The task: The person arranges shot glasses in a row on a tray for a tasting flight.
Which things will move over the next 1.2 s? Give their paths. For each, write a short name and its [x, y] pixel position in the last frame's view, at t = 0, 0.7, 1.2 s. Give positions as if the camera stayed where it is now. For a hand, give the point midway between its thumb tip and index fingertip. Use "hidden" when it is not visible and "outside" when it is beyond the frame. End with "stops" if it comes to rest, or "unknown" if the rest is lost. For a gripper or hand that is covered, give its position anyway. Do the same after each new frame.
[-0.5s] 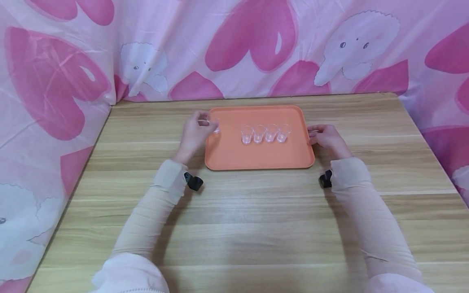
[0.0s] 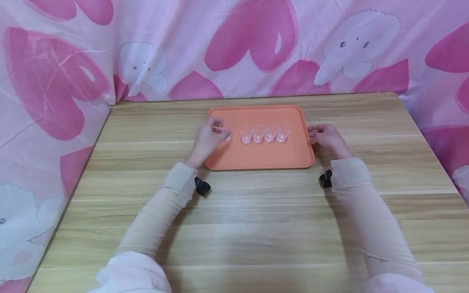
left hand: [227, 126] [234, 131] [235, 132]

